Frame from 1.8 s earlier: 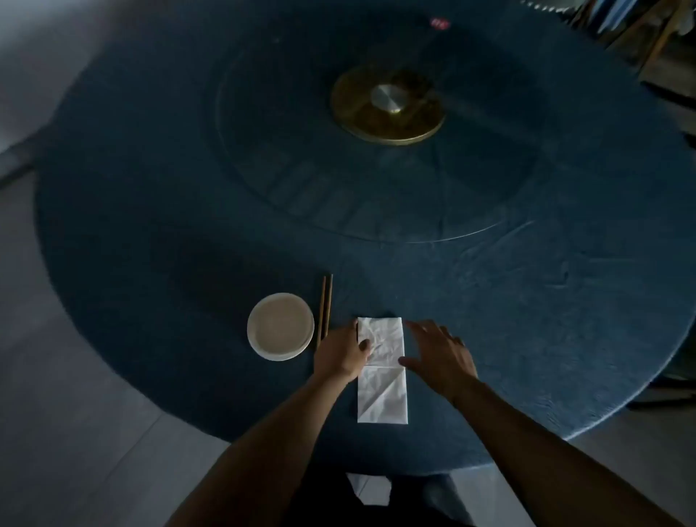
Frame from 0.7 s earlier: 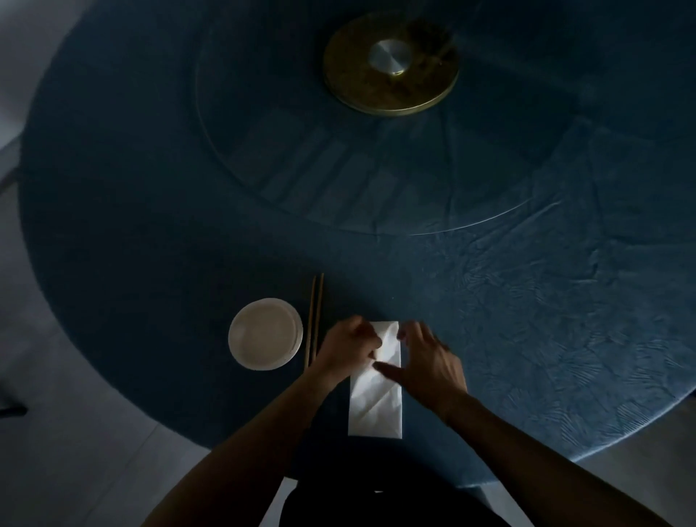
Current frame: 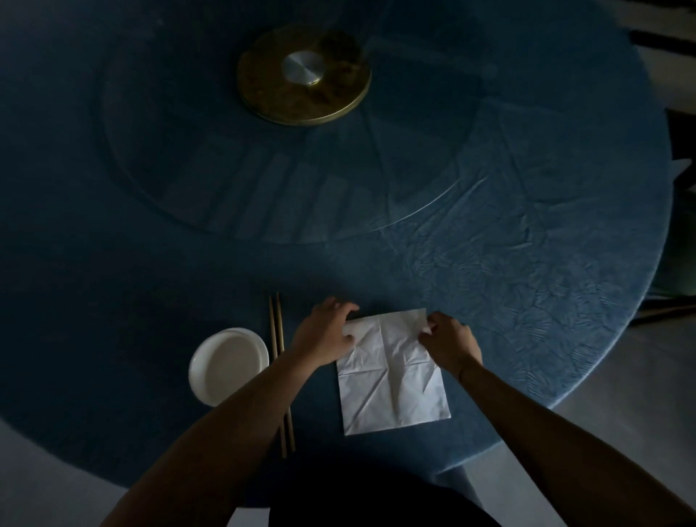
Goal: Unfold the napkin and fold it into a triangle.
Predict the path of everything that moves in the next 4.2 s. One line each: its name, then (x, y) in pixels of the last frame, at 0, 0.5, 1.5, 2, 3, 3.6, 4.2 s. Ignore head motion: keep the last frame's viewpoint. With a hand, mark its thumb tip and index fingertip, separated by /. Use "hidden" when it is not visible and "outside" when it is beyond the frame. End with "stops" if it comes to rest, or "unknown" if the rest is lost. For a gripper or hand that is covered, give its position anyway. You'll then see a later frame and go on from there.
white paper napkin: (391, 372) (407, 366) (405, 336) (407, 338) (414, 362) (421, 362) (423, 359)
left hand: (352, 338)/(354, 308) (348, 338)/(352, 332) (385, 296)/(382, 287) (384, 317)/(378, 309) (365, 366)/(371, 364) (380, 373)/(378, 373) (379, 380)/(378, 378)
right hand: (421, 334)/(424, 328) (427, 321)/(428, 316) (452, 334)/(458, 328) (445, 327)/(449, 320) (468, 344)/(461, 338) (472, 338)/(466, 333) (474, 332)/(468, 329)

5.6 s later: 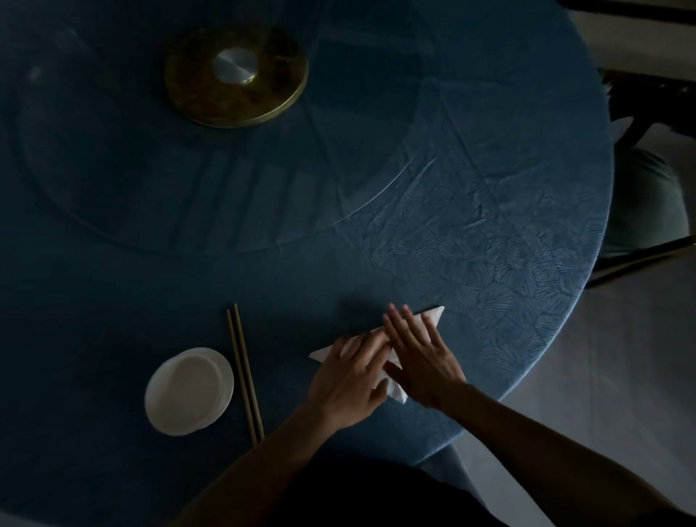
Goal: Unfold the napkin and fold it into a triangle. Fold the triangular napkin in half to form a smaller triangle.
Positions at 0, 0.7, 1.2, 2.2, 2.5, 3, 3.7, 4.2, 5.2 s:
white paper napkin: (391, 354) (376, 355) (384, 360) (351, 304) (340, 345) (344, 337) stops
left hand: (386, 380)/(385, 341) (332, 395)/(323, 356) (343, 351)/(343, 338) (346, 342)/(350, 332) (360, 407)/(366, 397) (360, 367)/(360, 368) (357, 314)/(346, 315) (364, 303)/(368, 289) (358, 294)/(359, 275)
right hand: (384, 358)/(393, 315) (389, 358)/(398, 315) (406, 334)/(398, 312) (380, 294)/(371, 282) (396, 327)/(379, 306) (387, 381)/(362, 358) (385, 379)/(372, 355) (382, 396)/(365, 355) (383, 393)/(365, 355)

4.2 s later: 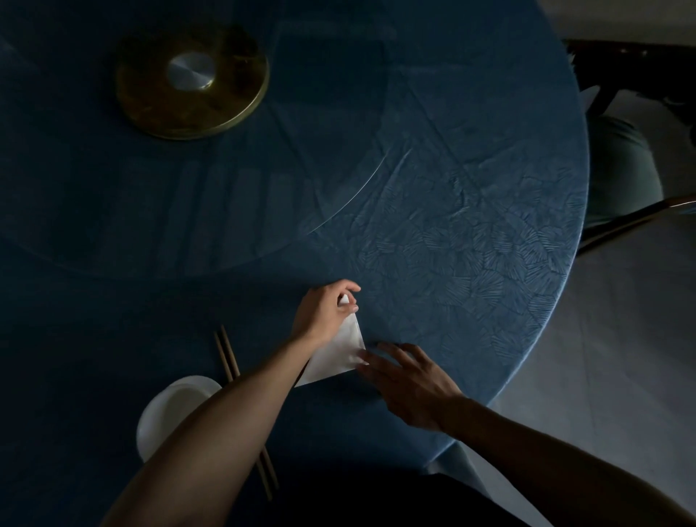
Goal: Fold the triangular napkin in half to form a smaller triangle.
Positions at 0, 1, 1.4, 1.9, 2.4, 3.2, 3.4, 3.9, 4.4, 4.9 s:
white paper napkin: (338, 351) (337, 347) (337, 341) (340, 341) (345, 333) (336, 356) (341, 355) (350, 355) (342, 356) (343, 363)
left hand: (356, 307)/(358, 292) (348, 299)/(347, 278) (352, 412)/(354, 375) (313, 425)/(303, 384) (341, 393)/(332, 348) (337, 311)/(368, 297) (335, 312)/(355, 308) (347, 330)/(342, 324) (326, 345)/(327, 318) (319, 363)/(335, 331)
right hand: (385, 400)/(363, 360) (385, 397)/(363, 360) (388, 404)/(361, 365) (391, 408)/(366, 365) (389, 414)/(366, 364) (366, 391)/(351, 351) (372, 387)/(357, 353) (380, 359)/(376, 337) (360, 340)/(358, 331) (370, 339)/(369, 334)

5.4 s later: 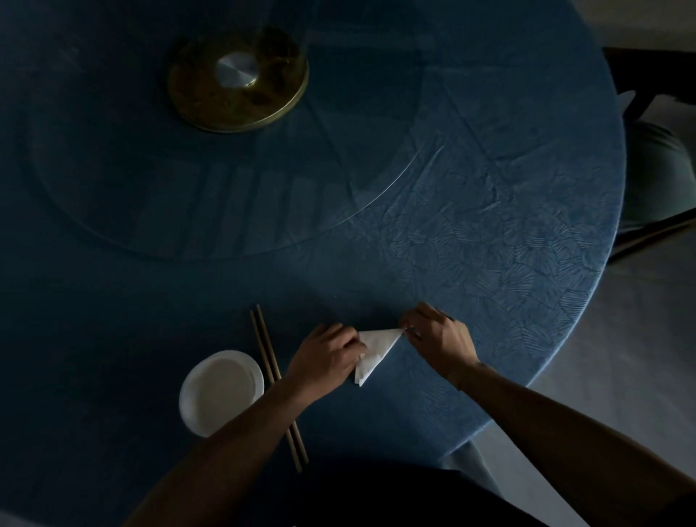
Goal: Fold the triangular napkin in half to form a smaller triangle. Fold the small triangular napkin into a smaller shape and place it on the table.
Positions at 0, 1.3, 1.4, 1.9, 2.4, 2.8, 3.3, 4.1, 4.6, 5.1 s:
white paper napkin: (374, 348) (373, 348) (373, 338) (370, 349) (375, 340) (380, 348) (372, 349) (376, 353) (385, 336) (386, 341)
left hand: (352, 355)/(362, 352) (370, 380)/(371, 351) (379, 383)/(377, 351) (364, 428)/(365, 388) (387, 383)/(371, 342) (381, 367)/(365, 327) (352, 411)/(357, 369) (362, 345)/(365, 324) (378, 343)/(373, 336) (369, 343)/(369, 339)
right hand: (407, 330)/(402, 323) (392, 381)/(382, 337) (391, 384)/(385, 337) (393, 387)/(388, 340) (393, 380)/(386, 336) (394, 379)/(383, 336) (401, 379)/(387, 338) (406, 352)/(406, 312) (391, 342)/(390, 328) (392, 344)/(392, 336)

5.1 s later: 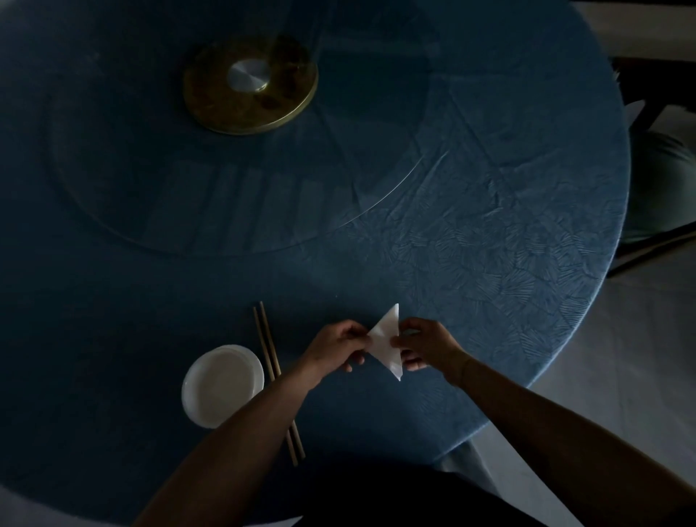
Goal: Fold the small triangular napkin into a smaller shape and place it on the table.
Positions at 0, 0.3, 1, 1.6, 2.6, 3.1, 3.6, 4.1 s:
white paper napkin: (386, 340) (386, 342) (383, 336) (378, 347) (388, 356) (383, 357) stops
left hand: (369, 341)/(369, 338) (365, 337)/(373, 327) (374, 336)/(374, 331) (380, 331)/(383, 331) (369, 386)/(375, 350) (355, 391)/(362, 352) (373, 390)/(374, 349) (351, 402)/(355, 359)
right hand: (392, 343)/(392, 336) (393, 340)/(389, 331) (383, 341)/(384, 329) (382, 353)/(387, 352) (394, 366)/(399, 331) (410, 409)/(400, 366) stops

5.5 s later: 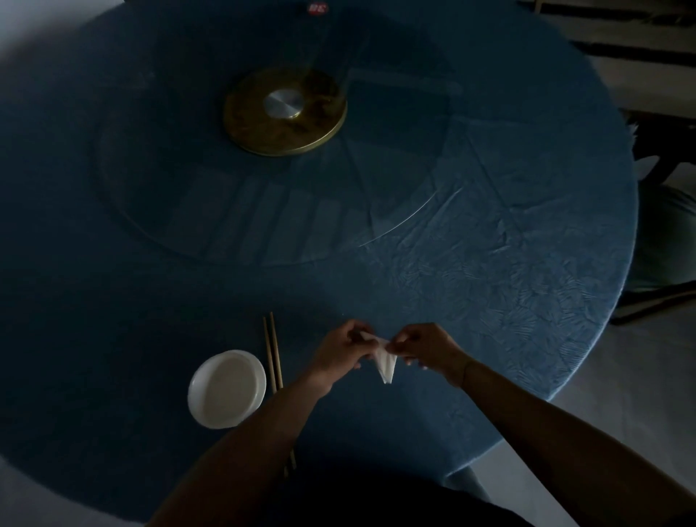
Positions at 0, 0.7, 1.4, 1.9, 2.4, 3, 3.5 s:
white paper napkin: (384, 358) (356, 329) (312, 368) stops
left hand: (377, 345)/(374, 336) (355, 346)/(355, 343) (310, 386)/(310, 392) (306, 376)/(303, 380) (306, 379)/(305, 367) (312, 406)/(310, 382) (308, 399)/(305, 379)
right hand: (387, 348)/(393, 350) (365, 329)/(366, 329) (324, 363)/(322, 366) (317, 363)/(321, 362) (316, 363)/(304, 348) (324, 379)/(308, 344) (325, 377)/(310, 342)

